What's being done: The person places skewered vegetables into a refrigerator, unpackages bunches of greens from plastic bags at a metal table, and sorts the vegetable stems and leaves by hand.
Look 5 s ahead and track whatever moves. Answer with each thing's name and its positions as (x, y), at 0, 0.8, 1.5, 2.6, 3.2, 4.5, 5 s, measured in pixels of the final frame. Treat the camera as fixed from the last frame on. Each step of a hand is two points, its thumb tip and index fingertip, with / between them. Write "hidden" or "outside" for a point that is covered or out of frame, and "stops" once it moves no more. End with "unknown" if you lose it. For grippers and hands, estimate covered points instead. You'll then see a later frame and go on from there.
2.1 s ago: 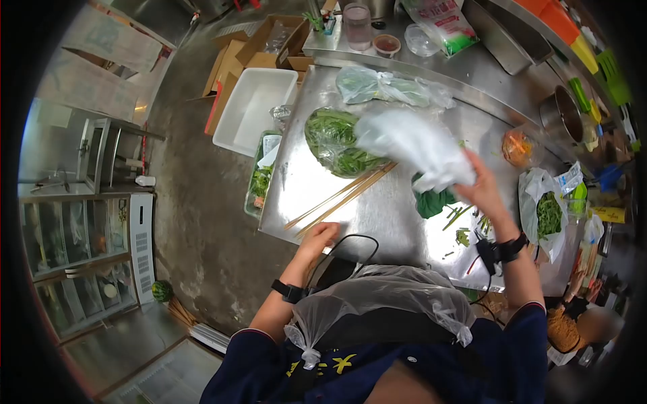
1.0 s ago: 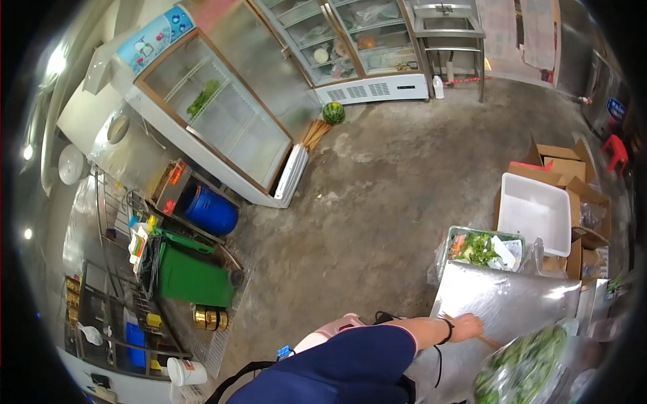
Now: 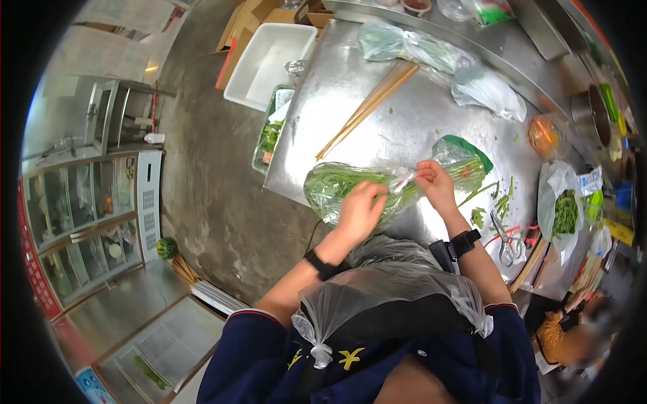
clear plastic bag of water spinach: (379, 188) (386, 191) (390, 195) (422, 174) (413, 167) (365, 158) (344, 158)
bunch of water spinach: hidden hidden hidden hidden hidden (394, 164) (380, 155)
left hand: (379, 191)/(379, 185) (402, 192)/(399, 191) (405, 188)/(404, 188) (400, 173)/(391, 143) (368, 142)/(361, 126) (265, 123)/(289, 123) (311, 220)/(315, 223)
right hand: (417, 177)/(416, 168) (417, 187)/(412, 184) (420, 187)/(420, 183) (495, 211)/(495, 214) (542, 191)/(537, 182) (437, 179)/(429, 156) (417, 159)/(410, 140)

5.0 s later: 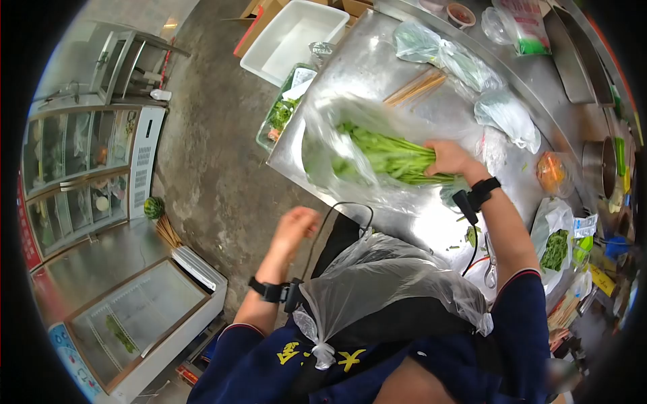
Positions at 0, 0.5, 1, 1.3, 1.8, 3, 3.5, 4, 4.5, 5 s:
clear plastic bag of water spinach: (362, 154) (358, 142) (366, 139) (368, 137) (373, 138) (390, 131) (406, 123) (407, 125) (378, 137) (415, 120)
bunch of water spinach: (394, 157) (385, 152) (396, 144) (394, 146) (404, 157) (418, 155) (414, 151) (428, 146) (434, 143) (463, 151)
left hand: (314, 208)/(317, 212) (379, 197)/(377, 194) (385, 185)/(393, 181) (391, 190)/(398, 184) (387, 181)/(396, 178) (394, 198)/(393, 200) (391, 180)/(392, 183) (356, 162)/(366, 162) (311, 167)/(314, 170) (389, 175)/(369, 156)
right hand: (430, 169)/(427, 148) (405, 190)/(399, 170) (407, 181)/(397, 172) (405, 188)/(401, 179) (406, 180)/(397, 174) (404, 192)/(399, 189) (419, 163)/(405, 167) (416, 171)/(409, 168) (420, 155)/(412, 154) (439, 178)/(433, 172)

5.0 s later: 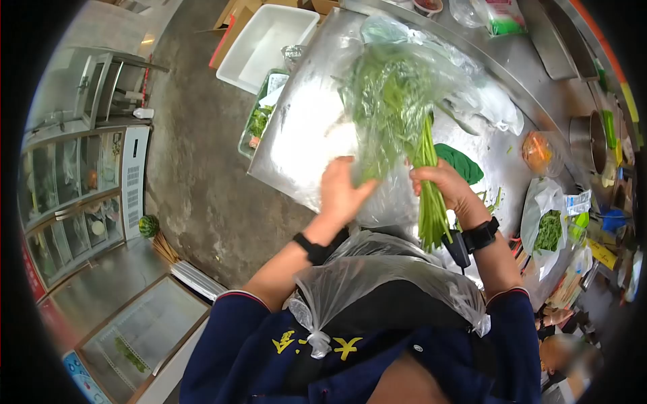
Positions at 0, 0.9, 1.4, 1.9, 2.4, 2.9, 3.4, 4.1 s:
clear plastic bag of water spinach: (384, 116) (377, 166) (352, 138) (362, 139) (352, 147) (357, 166) (332, 170) (365, 158)
bunch of water spinach: (425, 146) (529, 245) (542, 150) (478, 163) stops
left hand: (364, 174)/(342, 157) (327, 191)/(321, 173) (329, 192)/(320, 167) (360, 215)/(366, 202) (139, 181)/(141, 164) (220, 142)/(225, 146) (236, 182)/(212, 156) (338, 140)/(336, 152)
right hand: (414, 173)/(408, 167) (566, 316)/(565, 295) (503, 222)/(517, 213) (438, 112)/(453, 101) (591, 124)/(576, 115) (498, 94)/(502, 58) (416, 154)/(437, 117) (428, 186)/(424, 186)

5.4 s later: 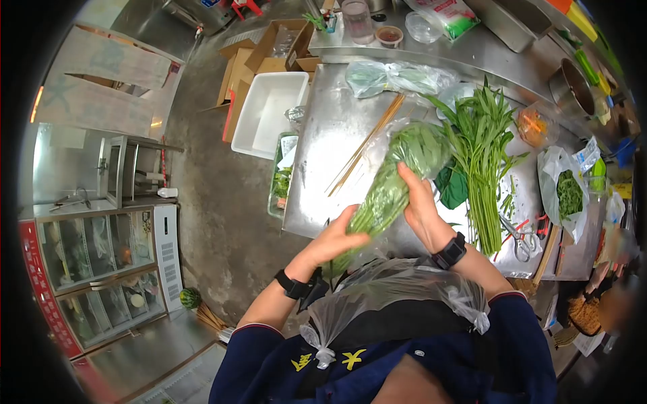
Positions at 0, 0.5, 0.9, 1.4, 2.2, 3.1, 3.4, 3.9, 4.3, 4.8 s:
clear plastic bag of water spinach: (394, 182) (381, 118) (372, 117) (346, 121) stops
pink plastic stool: hidden hidden (449, 304) (449, 304) (441, 300) (484, 262) hidden hidden hidden hidden
loose green leaf: (437, 225) (437, 225) (437, 225) (437, 225) (437, 225) hidden hidden (445, 225) (430, 220) (408, 213)
left hand: (367, 226)/(362, 204) (363, 157)/(348, 143) (380, 161)/(364, 136) (450, 239)/(462, 229) (449, 239)/(462, 228) (449, 234)/(457, 223) (448, 234)/(457, 223) (448, 236)/(458, 225) (454, 207)/(463, 202) (416, 255)/(407, 255)
right hand: (400, 163)/(395, 159) (465, 228)/(465, 221) (479, 317)/(477, 317) (441, 323)/(441, 324) (441, 279)/(458, 283) (523, 244)/(528, 239) (523, 241)/(528, 235) (523, 245)/(527, 241) (507, 278)/(507, 275) (473, 280)/(472, 278)

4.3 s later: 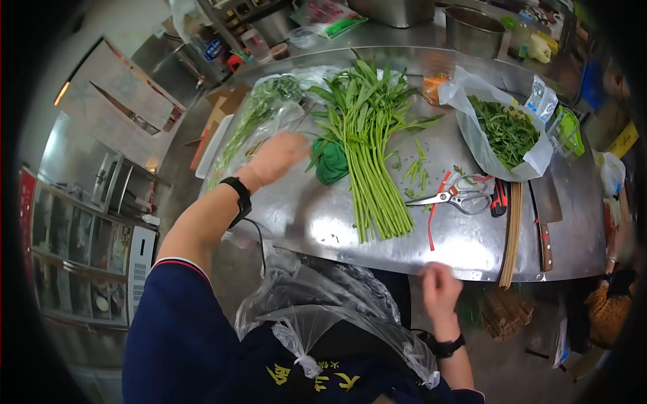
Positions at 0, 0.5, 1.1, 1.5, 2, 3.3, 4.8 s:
bunch of water spinach: (368, 146) (368, 146) (368, 146) (368, 146) (368, 146) (368, 146) (355, 143)
loose green leaf: (315, 206) (284, 194) stops
left hand: (296, 155)/(308, 148) (262, 217)/(253, 216) (286, 278)/(287, 284) (285, 273)/(292, 280) (250, 286)/(265, 292) (265, 250)/(259, 237) (247, 253)/(241, 247)
right hand: (428, 268)/(428, 264) (412, 304)/(411, 301) (409, 306)/(412, 297) (399, 323)/(402, 316) (386, 318)/(389, 312) (390, 266)/(402, 254) (352, 183)/(367, 149)

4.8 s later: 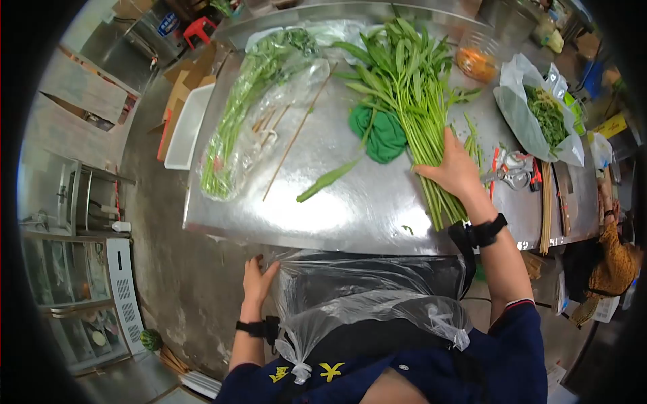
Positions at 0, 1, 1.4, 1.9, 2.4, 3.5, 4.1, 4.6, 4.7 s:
bunch of water spinach: (420, 116) (443, 140) stops
water spinach stalk: hidden hidden (457, 173) (386, 169) (381, 183) (329, 187) (341, 179) (343, 186) (340, 188)
water spinach stalk: hidden hidden hidden hidden hidden (461, 193) (374, 175) (371, 181) (370, 183)
left hand: (275, 261)/(262, 254) (348, 159)/(349, 145) (399, 203)/(400, 191) (386, 194)/(390, 184) (376, 207)/(380, 201) (343, 181)/(354, 169) (367, 191)/(377, 174) (371, 193)/(372, 176) (369, 196)/(372, 178)
right hand: (426, 165)/(445, 126) (459, 203)/(465, 192) (467, 189)/(465, 183) (393, 222)/(397, 214) (388, 217)/(390, 214) (463, 211)/(459, 204) (391, 229)/(389, 219) (382, 210)/(375, 204) (380, 210)/(374, 206)

